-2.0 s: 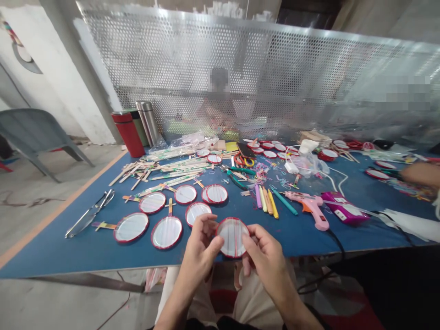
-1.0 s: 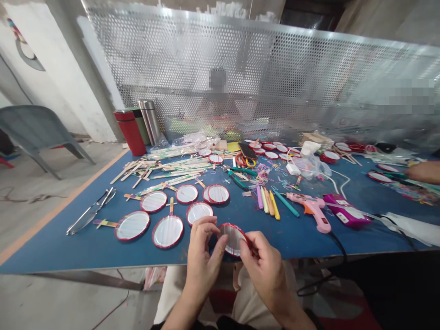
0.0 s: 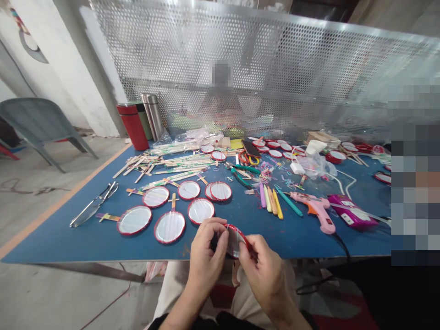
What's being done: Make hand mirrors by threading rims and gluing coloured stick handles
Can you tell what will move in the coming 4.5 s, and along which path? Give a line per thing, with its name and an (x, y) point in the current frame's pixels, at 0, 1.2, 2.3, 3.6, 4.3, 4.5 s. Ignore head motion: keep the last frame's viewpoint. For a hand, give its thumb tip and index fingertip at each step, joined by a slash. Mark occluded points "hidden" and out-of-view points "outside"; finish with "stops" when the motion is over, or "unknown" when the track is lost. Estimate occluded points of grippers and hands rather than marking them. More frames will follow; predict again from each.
red-rimmed round mirror: (235, 241) (242, 227) (243, 221) stops
right hand: (243, 242)/(242, 251) (250, 228)/(249, 237) (252, 224)/(251, 231) (249, 229)/(247, 235) (252, 225)/(250, 231) (253, 226)/(252, 232)

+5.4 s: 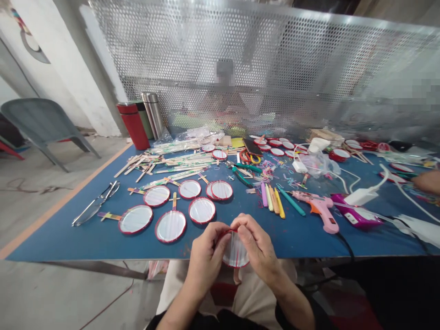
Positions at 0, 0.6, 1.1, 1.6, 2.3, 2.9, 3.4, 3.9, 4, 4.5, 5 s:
red-rimmed round mirror: (235, 249) (236, 250) (236, 251) (236, 251) (236, 253) (236, 251) (236, 246) (233, 238) stops
left hand: (226, 234)/(231, 232) (228, 235)/(232, 236) (227, 235)/(232, 236) (227, 235)/(231, 236) (228, 237)/(232, 238) (227, 235)/(230, 234) (223, 230)/(224, 232) (223, 230)/(226, 231) (222, 230)/(226, 234) (218, 233)/(222, 237) (217, 232)/(223, 236)
right hand: (239, 225)/(231, 232) (241, 221)/(237, 235) (242, 221)/(237, 235) (243, 222)/(237, 235) (240, 222)/(237, 236) (243, 220)/(236, 227) (238, 240)/(237, 242) (239, 238)/(233, 237) (237, 238)/(232, 238) (233, 241)/(227, 235) (236, 239)/(229, 236)

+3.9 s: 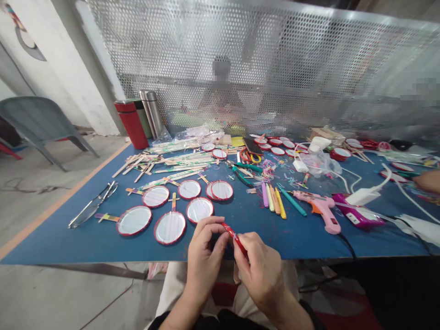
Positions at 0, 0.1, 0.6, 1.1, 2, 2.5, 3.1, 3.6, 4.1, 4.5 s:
red-rimmed round mirror: (234, 240) (234, 240) (229, 240) (231, 239) (237, 251) stops
left hand: (224, 231)/(227, 233) (223, 231)/(227, 235) (219, 235)/(223, 239) (218, 233)/(224, 238) (230, 241)/(233, 231) (228, 240)/(230, 237) (232, 246)/(224, 246) (236, 256)/(229, 242) (235, 252)/(220, 243) (232, 249)/(226, 240)

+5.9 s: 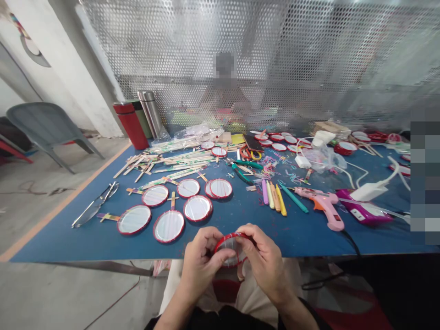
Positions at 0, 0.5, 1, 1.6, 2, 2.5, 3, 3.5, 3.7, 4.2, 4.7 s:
red-rimmed round mirror: (232, 249) (232, 250) (231, 251) (231, 255) (231, 253) (231, 253) (232, 251) (231, 259) (231, 259) (232, 258) (241, 244)
left hand: (232, 247)/(221, 242) (233, 247)/(221, 242) (224, 240)/(227, 236) (221, 243)/(223, 244) (221, 240)/(227, 240) (219, 243)/(223, 245) (220, 236)/(224, 233) (223, 238)/(227, 238) (223, 238)/(228, 238) (223, 237)/(227, 237) (227, 236)/(224, 222)
right hand: (240, 236)/(234, 240) (240, 235)/(235, 240) (237, 237)/(230, 241) (235, 240)/(228, 245) (236, 238)/(229, 244) (236, 239)/(229, 244) (241, 236)/(231, 231) (229, 246)/(235, 242) (229, 246)/(237, 243) (233, 242)/(236, 237) (245, 226)/(241, 224)

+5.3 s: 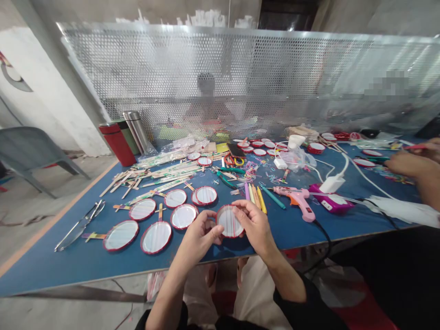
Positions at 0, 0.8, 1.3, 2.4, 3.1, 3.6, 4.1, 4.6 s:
red-rimmed round mirror: (230, 222) (227, 219) (229, 222) (229, 221) (200, 196) stops
left hand: (226, 223)/(221, 219) (228, 229)/(219, 224) (227, 232)/(223, 229) (226, 232)/(219, 218) (233, 262)/(209, 260) (232, 249)/(209, 257) (231, 246)/(225, 256) (236, 252)/(221, 264)
right hand: (234, 207)/(232, 206) (239, 208)/(237, 218) (235, 210)/(238, 221) (235, 211)/(237, 220) (207, 192)/(208, 197) (239, 222)/(249, 236) (247, 220)/(251, 235) (229, 204)/(233, 209)

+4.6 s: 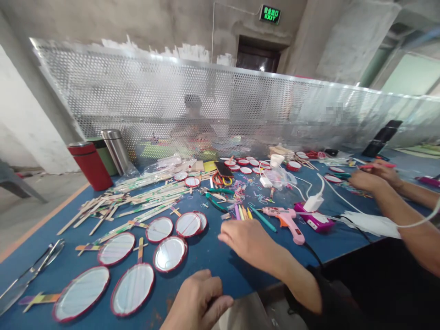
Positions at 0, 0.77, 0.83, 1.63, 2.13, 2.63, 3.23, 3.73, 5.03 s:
purple marker: (238, 212) (238, 212) (238, 212) (238, 212) (238, 212) (238, 212) (238, 223) (248, 218) (245, 263)
green-handled pliers: (217, 197) (225, 190) (226, 189) (248, 187) stops
plain wooden craft stick: hidden hidden hidden hidden (218, 197) (196, 266) (202, 265) (206, 262) (217, 275)
plain wooden craft stick: hidden hidden hidden (210, 194) (209, 210) stops
left hand: (232, 295)/(216, 314) (233, 296)/(216, 309) (233, 296)/(216, 309) (233, 296)/(217, 310) (218, 267)/(215, 275) (202, 255)/(203, 265) (208, 256)/(208, 261) (211, 260)/(212, 270) (214, 270)/(214, 289)
right hand: (222, 234)/(226, 238) (214, 204)/(215, 197) (216, 201)/(217, 194) (213, 198)/(215, 192) (215, 204)/(216, 211) (231, 254)/(233, 265) (238, 216)/(237, 220) (246, 215)/(244, 216) (233, 258)/(230, 255)

